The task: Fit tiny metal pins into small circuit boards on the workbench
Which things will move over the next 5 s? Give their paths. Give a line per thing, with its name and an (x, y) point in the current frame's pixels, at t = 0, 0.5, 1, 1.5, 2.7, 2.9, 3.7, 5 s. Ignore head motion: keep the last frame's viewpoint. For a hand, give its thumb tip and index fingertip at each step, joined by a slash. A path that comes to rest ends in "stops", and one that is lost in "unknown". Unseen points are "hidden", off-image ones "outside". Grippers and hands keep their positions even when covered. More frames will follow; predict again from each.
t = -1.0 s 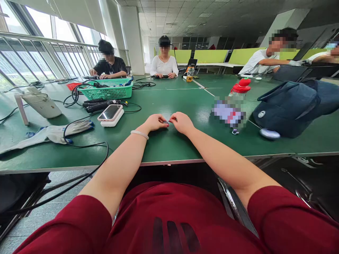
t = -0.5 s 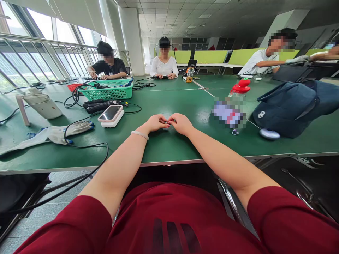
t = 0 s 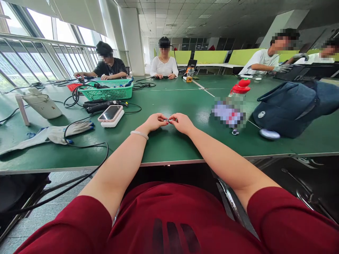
small dark circuit board with metal part: hidden hidden hidden hidden (161, 128) (168, 127) (169, 129) (169, 129)
left hand: (169, 125)/(166, 120) (170, 125)/(171, 121) (151, 117)/(152, 113) (137, 120)/(137, 118) (163, 119)/(164, 117) (162, 120)/(163, 121) (166, 116)/(167, 116) (167, 126)/(169, 118)
right hand: (170, 122)/(169, 121) (166, 125)/(169, 125) (167, 123)/(170, 125) (168, 124)/(170, 126) (166, 129)/(167, 124) (165, 131)/(165, 126) (167, 126)/(165, 127) (170, 123)/(168, 122)

